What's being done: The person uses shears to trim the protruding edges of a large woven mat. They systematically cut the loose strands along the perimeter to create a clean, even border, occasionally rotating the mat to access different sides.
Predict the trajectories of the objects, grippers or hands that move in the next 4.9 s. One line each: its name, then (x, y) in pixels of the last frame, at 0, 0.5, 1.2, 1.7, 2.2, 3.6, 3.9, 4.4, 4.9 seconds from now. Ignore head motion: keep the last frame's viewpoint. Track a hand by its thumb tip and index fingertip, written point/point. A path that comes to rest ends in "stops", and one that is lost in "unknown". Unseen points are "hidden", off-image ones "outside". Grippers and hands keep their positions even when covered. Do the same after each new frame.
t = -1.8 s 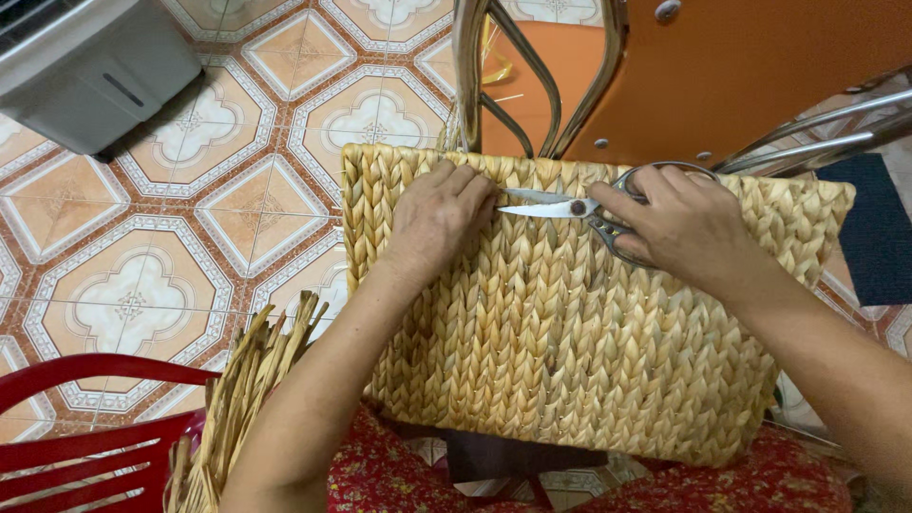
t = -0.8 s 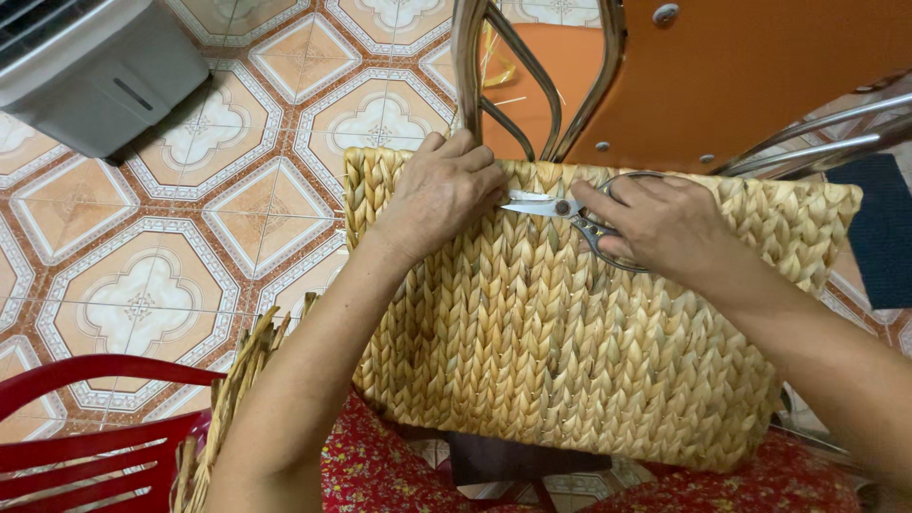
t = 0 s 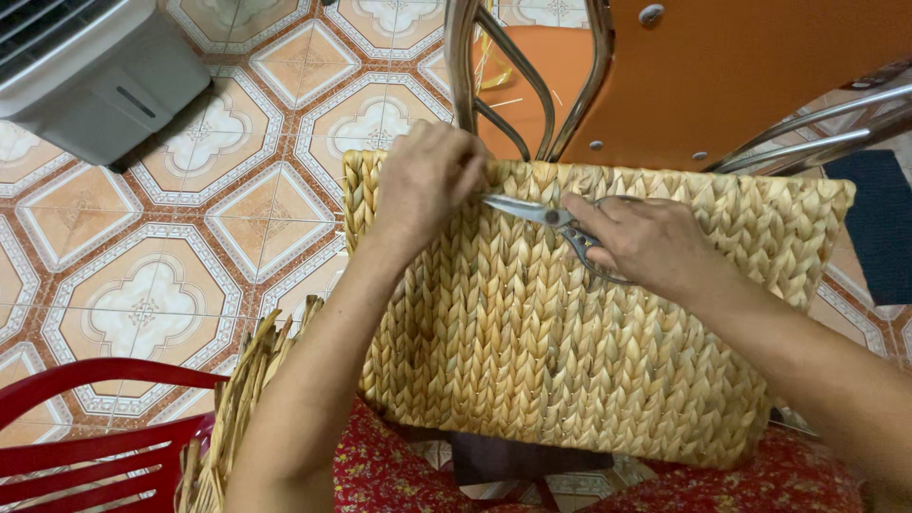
large woven straw mat: (577, 316) (581, 311) (567, 290) (589, 285) (590, 294) (604, 282) (601, 291) (597, 361) (582, 347)
metal shears: (556, 217) (573, 316) (766, 300) (847, 315) (863, 319) (859, 313) (901, 332) (903, 316) (877, 306)
left hand: (479, 160)/(471, 157) (475, 167)/(441, 156) (500, 189)/(443, 144) (561, 269)/(548, 220) (595, 333)/(583, 276) (371, 274)/(382, 264) (334, 289)/(355, 279) (364, 274)/(384, 257) (413, 274)/(418, 245)
right hand: (580, 264)/(567, 201) (582, 349)/(583, 297) (733, 328)/(781, 283) (797, 332)/(844, 309) (815, 333)/(852, 311) (821, 329)/(840, 307) (872, 345)/(881, 309) outside (884, 316)/(858, 309)

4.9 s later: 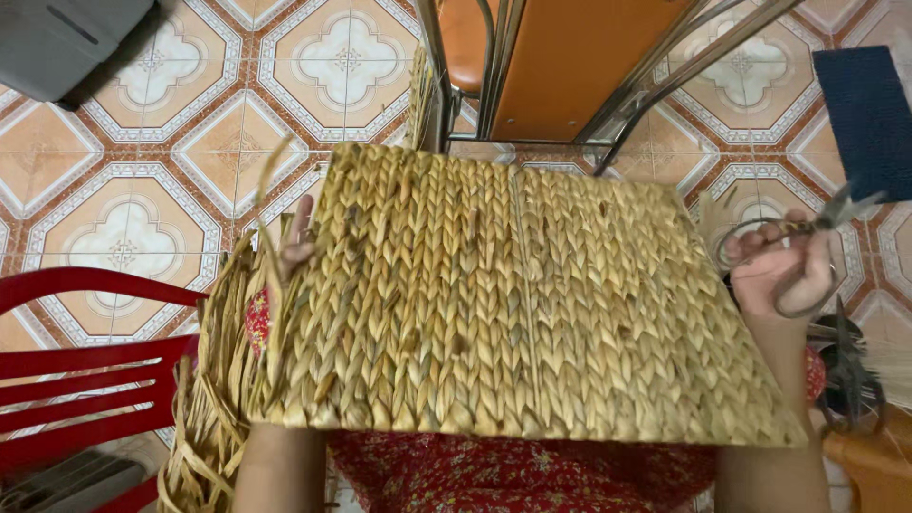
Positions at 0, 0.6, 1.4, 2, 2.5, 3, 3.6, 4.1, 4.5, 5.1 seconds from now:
large woven straw mat: (513, 292) (502, 286) (515, 275) (505, 243) (501, 250) (500, 241) (512, 241) (513, 241) (519, 241) (507, 256)
metal shears: (812, 227) (762, 232) (794, 252) (831, 218) (871, 245) (584, 245) (533, 233) (578, 217) (531, 228) (530, 211)
left hand: (313, 228)/(320, 196) (324, 237)/(317, 182) (302, 289)/(268, 200) (241, 229)/(241, 203) (222, 230)/(207, 201) (437, 204)/(437, 178) (453, 223)/(449, 216) (411, 252)/(413, 231) (425, 225)/(419, 225) (319, 200)/(317, 182)
right hand: (818, 236)/(794, 231) (732, 229)/(734, 225) (783, 235)/(779, 238) (808, 215)/(808, 211) (829, 238)/(833, 225) (596, 284)/(597, 233) (568, 267)/(547, 218) (609, 268)/(588, 200) (575, 262)/(535, 215) (564, 252)/(531, 196)

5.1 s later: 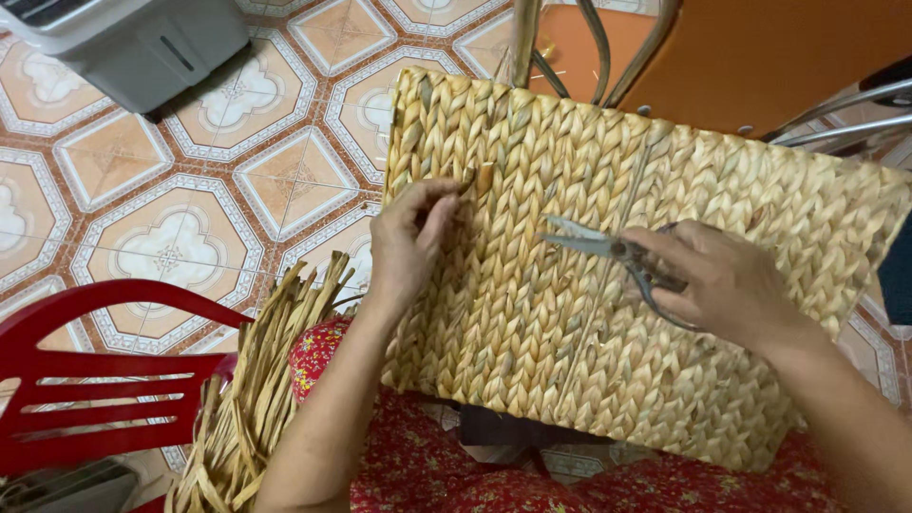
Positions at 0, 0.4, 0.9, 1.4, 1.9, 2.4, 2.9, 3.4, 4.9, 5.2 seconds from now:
metal shears: (620, 249) (580, 215) (559, 228) (568, 209) (540, 219) (562, 242) (526, 265) (544, 255) (494, 155) (492, 161)
left hand: (451, 199)/(452, 184) (491, 190)/(487, 183) (454, 160)/(458, 160) (473, 192)/(467, 184) (466, 195)/(459, 196) (457, 241)/(456, 227) (453, 256)/(450, 251) (388, 208)/(387, 204) (406, 146)/(405, 145) (403, 144)/(405, 145)
right hand: (645, 293)/(626, 236) (612, 262)/(590, 201) (586, 274)/(560, 222) (601, 249)/(579, 197) (571, 261)/(544, 209) (593, 280)/(568, 226) (557, 304)/(526, 259) (570, 301)/(545, 242) (524, 199)/(503, 144) (520, 206)/(503, 153)

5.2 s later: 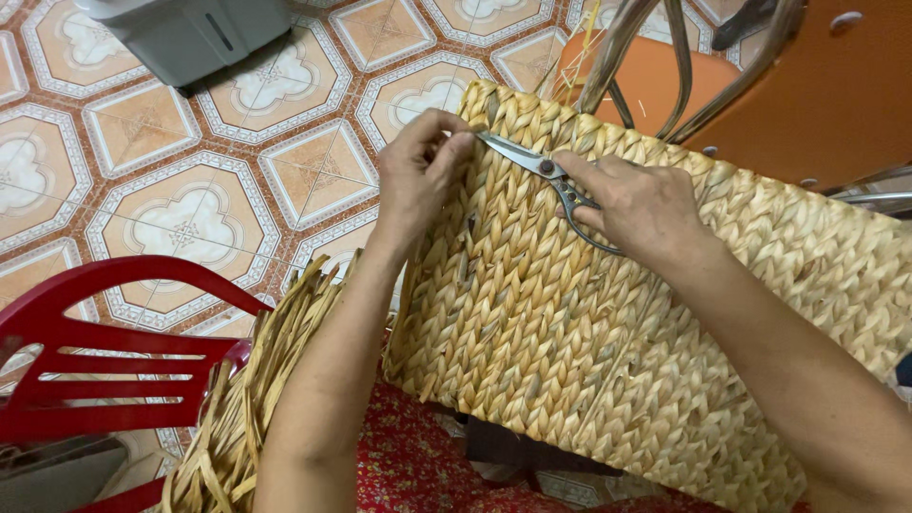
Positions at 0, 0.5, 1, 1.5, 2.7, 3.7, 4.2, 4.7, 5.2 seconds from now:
large woven straw mat: (638, 313) (649, 303) (646, 302) (644, 303) (654, 297) (650, 273) stops
metal shears: (549, 168) (567, 261) (534, 262) (521, 269) (561, 250) (684, 328) (657, 325) (682, 325) (679, 322)
left hand: (466, 139)/(467, 140) (471, 248)/(466, 224) (453, 246)/(455, 236) (448, 239)/(448, 235) (427, 212)/(429, 213) (611, 280)/(606, 267) (610, 289)/(606, 281) (584, 277)/(577, 275) (599, 276)/(591, 279)
right hand: (568, 217)/(562, 163) (584, 310)/(577, 244) (561, 301)/(538, 249) (546, 303)/(528, 257) (580, 287)/(564, 243) (700, 376)/(705, 322) (674, 370)/(668, 320) (702, 382)/(693, 313) (694, 368)/(696, 316)

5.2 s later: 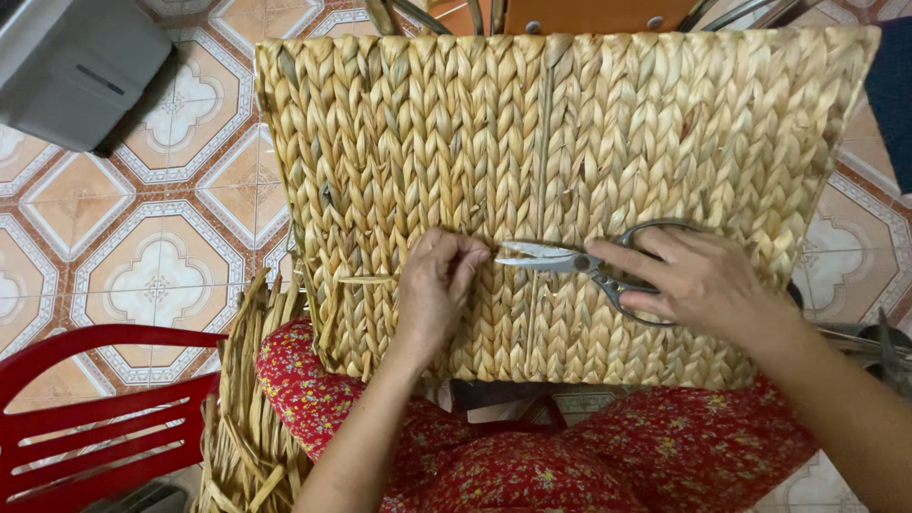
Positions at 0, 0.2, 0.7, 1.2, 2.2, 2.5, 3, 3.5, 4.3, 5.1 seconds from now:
metal shears: (584, 262) (570, 261) (575, 264) (652, 238) (645, 259) (644, 232) (649, 234) (633, 288) (761, 239) (740, 271)
left hand: (483, 251)/(478, 256) (485, 253)/(479, 254) (463, 223)/(469, 224) (559, 196)/(556, 196) (553, 220)/(540, 215) (541, 202)/(535, 200) (519, 206)/(518, 205) (543, 257)/(544, 255) (533, 218)/(537, 219) (689, 210)/(680, 201)
right hand: (617, 301)/(592, 253) (609, 301)/(583, 253) (611, 299)/(586, 258) (673, 284)/(666, 229) (668, 305)/(652, 248) (660, 280)/(659, 222) (673, 268)/(661, 226) (663, 329)/(644, 275) (741, 282)/(774, 227) (754, 323)/(758, 262)

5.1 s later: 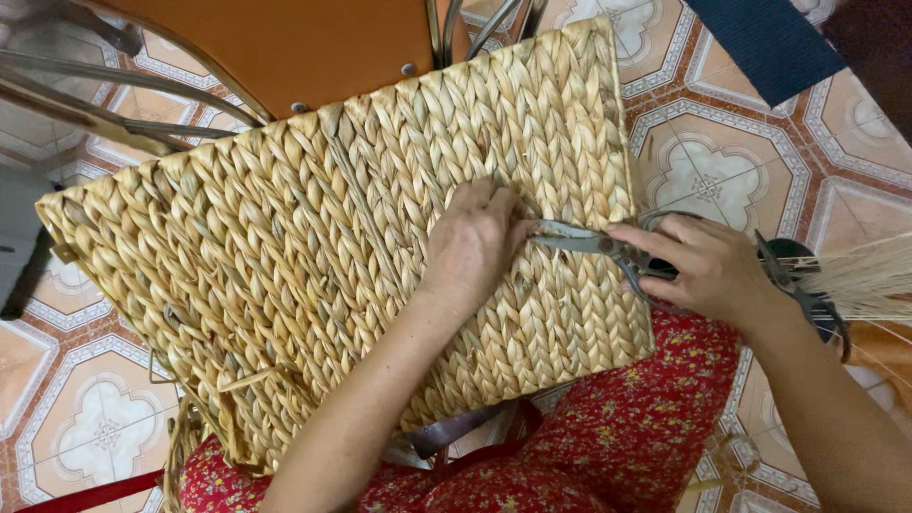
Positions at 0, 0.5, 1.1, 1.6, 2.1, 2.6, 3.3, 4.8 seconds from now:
large woven straw mat: (379, 274) (378, 270) (373, 278) (374, 283) (375, 289) (381, 290) (385, 291) (370, 294)
metal shears: (607, 245) (590, 253) (612, 236) (596, 244) (593, 192) (572, 168) (581, 170) (623, 149)
left hand: (527, 215)/(517, 208) (524, 218)/(517, 224) (515, 205)/(515, 198) (514, 206)/(515, 214) (493, 172)/(473, 154) (474, 136)/(468, 125) (487, 154)/(475, 124) (569, 102)/(558, 97)
right hand: (640, 287)/(614, 235) (621, 295)/(596, 250) (644, 275)/(619, 224) (628, 288)/(604, 238) (610, 242)/(605, 181) (595, 217)/(581, 158) (605, 216)/(589, 156) (631, 202)/(636, 132)

